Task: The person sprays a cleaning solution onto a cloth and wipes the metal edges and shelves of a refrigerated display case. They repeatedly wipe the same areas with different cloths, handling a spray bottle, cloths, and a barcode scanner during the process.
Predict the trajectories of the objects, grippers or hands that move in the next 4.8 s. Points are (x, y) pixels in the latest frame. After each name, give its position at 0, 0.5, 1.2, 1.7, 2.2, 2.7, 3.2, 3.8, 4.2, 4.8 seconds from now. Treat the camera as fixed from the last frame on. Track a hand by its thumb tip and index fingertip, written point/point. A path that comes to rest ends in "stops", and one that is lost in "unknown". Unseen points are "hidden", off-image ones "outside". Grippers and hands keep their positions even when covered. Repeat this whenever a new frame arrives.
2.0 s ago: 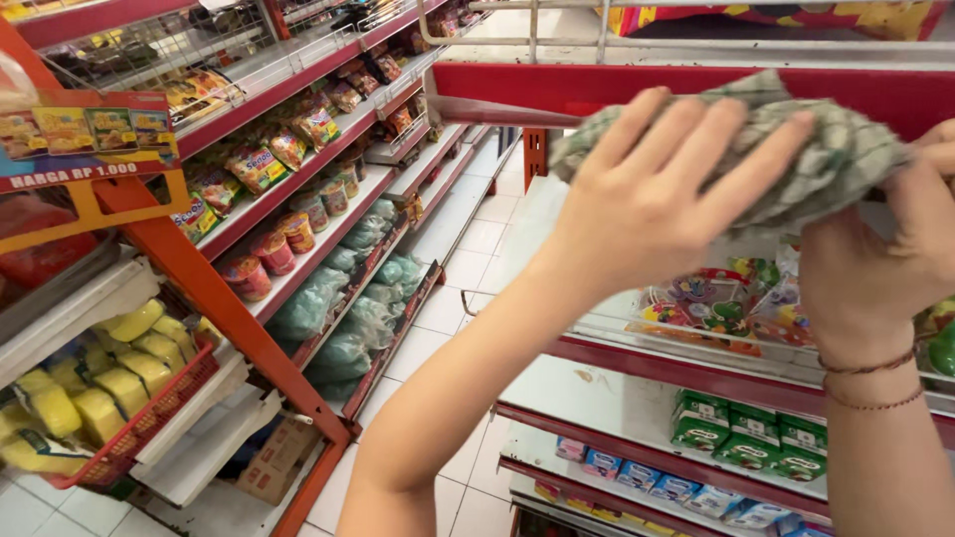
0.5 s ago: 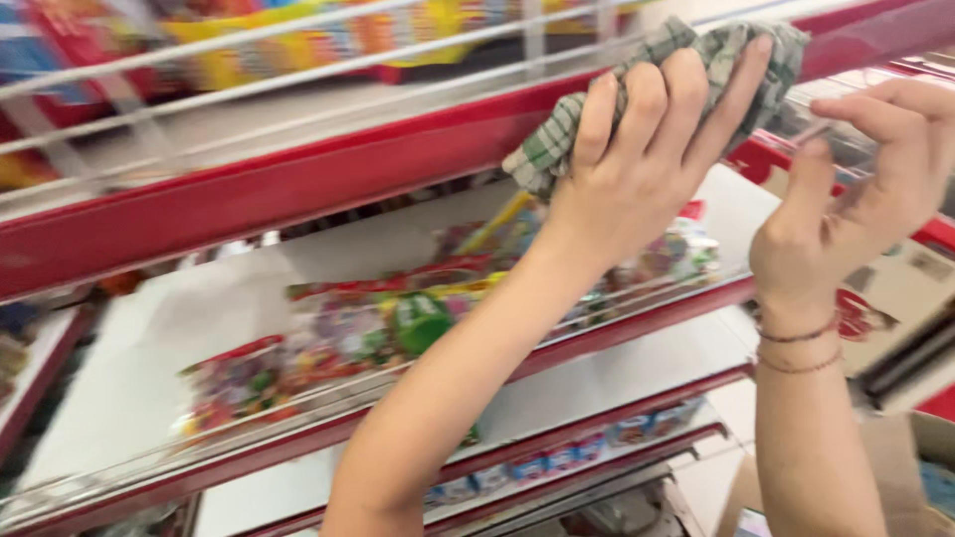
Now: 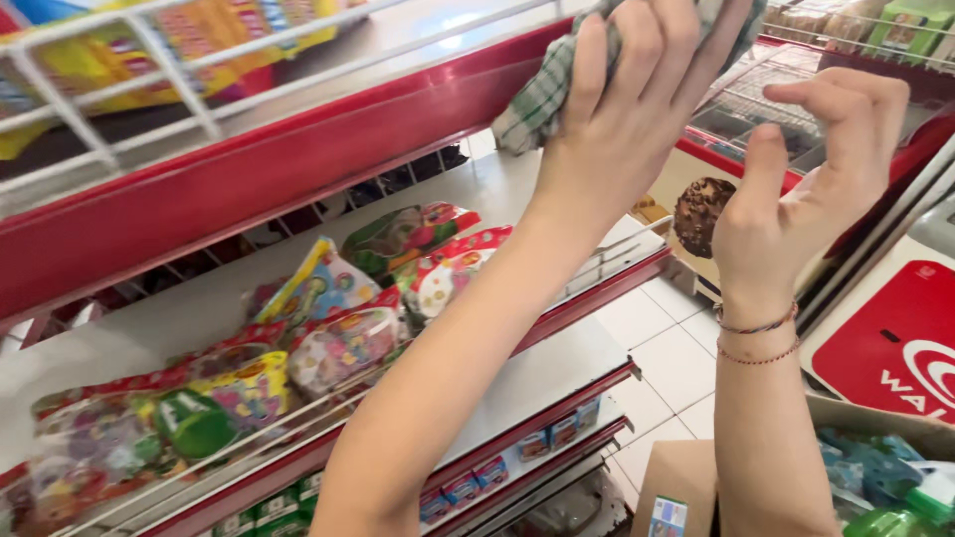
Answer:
green checkered cloth: (612, 67) (639, 58) (180, 182) outside outside outside outside outside outside outside
left hand: (641, 80)/outside (679, 87)/outside (252, 217)/(211, 117) outside outside unknown
right hand: (760, 156)/(771, 127) (793, 155)/(803, 125) (306, 253)/(282, 135) outside outside outside outside outside outside/(236, 532) outside

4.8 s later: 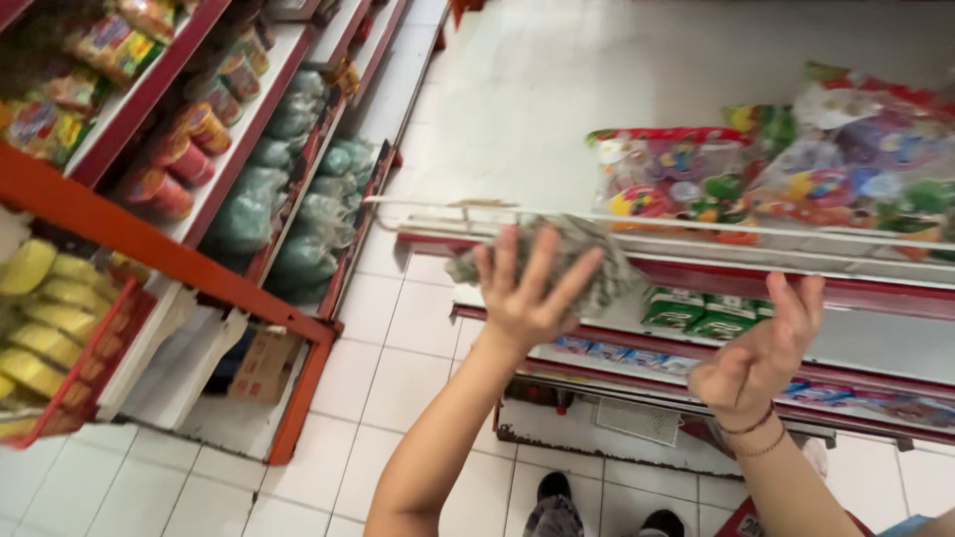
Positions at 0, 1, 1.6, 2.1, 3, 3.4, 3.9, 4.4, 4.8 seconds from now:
green checkered cloth: (545, 261) outside outside outside (724, 275) (498, 252) (554, 276) (509, 299) (468, 295)
left hand: (581, 284)/(597, 242) outside outside outside (728, 291)/(737, 258) (519, 258)/(478, 235) (561, 308)/(564, 259) (521, 320)/(539, 277) (474, 313)/(488, 261)
right hand: (742, 346)/(786, 311) outside outside outside (888, 345)/(896, 338) (637, 310)/(631, 273) (650, 320)/(650, 293) (661, 335)/(645, 309) (656, 337)/(643, 307)

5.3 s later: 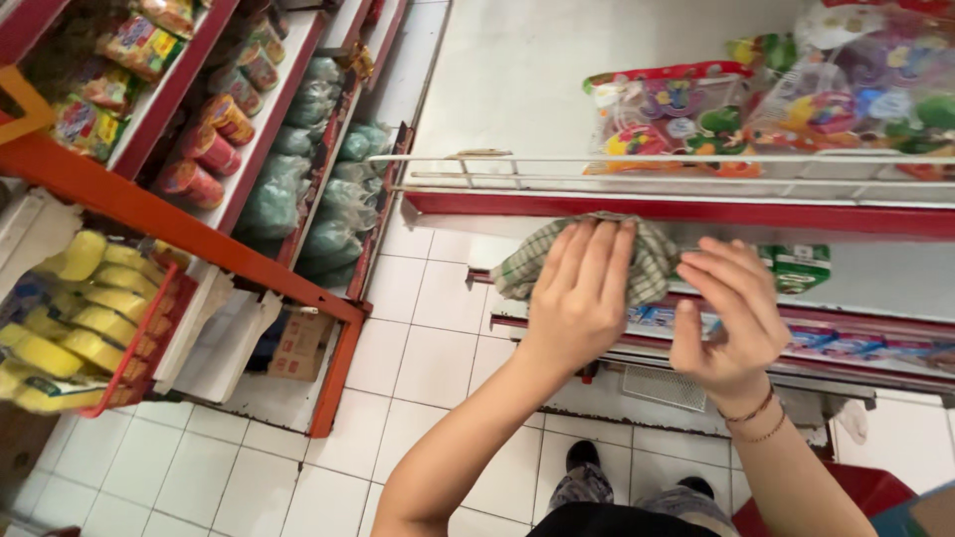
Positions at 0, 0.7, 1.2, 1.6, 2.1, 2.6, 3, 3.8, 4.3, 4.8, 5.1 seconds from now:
green checkered cloth: (589, 260) outside outside outside outside outside outside outside (573, 199) (469, 252) (509, 307)
left hand: (614, 272)/(623, 221) outside outside outside outside outside outside outside (580, 219)/(583, 181) (486, 266)/(467, 249) (519, 324)/(504, 301)
right hand: (689, 295)/(685, 267) outside outside outside outside outside outside outside (633, 297)/(631, 225) (593, 311)/(582, 267) (600, 349)/(589, 307)

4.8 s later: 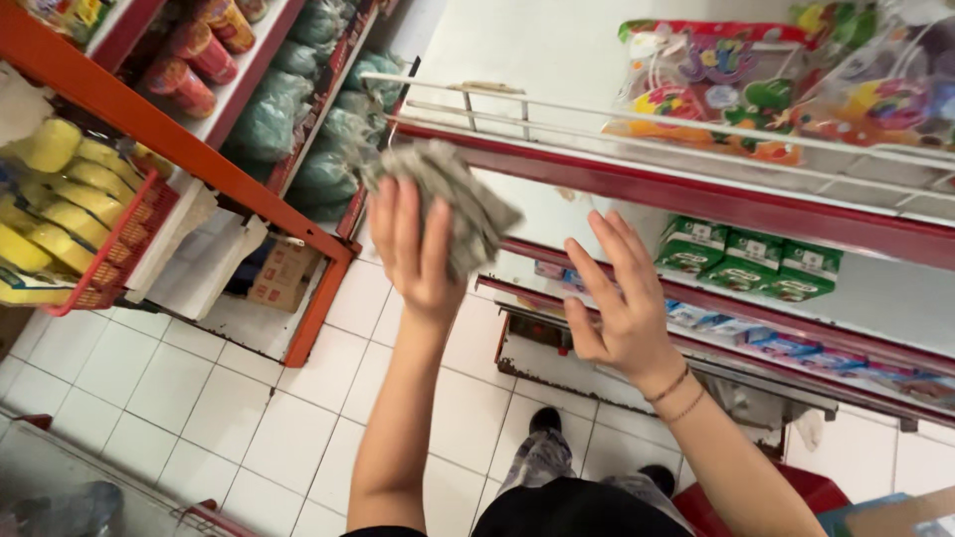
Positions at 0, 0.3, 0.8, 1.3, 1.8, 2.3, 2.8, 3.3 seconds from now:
green checkered cloth: (445, 206) (486, 270) (542, 272) (603, 293) (579, 279) (832, 325) outside outside
left hand: (463, 224)/(442, 202) (495, 288)/(482, 263) (560, 292)/(521, 255) (613, 311)/(633, 294) (586, 303)/(629, 299) (810, 366)/(878, 361) outside outside
right hand: (573, 289)/(569, 240) (575, 327)/(571, 281) (587, 356)/(585, 310) (602, 385)/(598, 345) (704, 395)/(707, 360) (831, 467)/(848, 434) outside outside

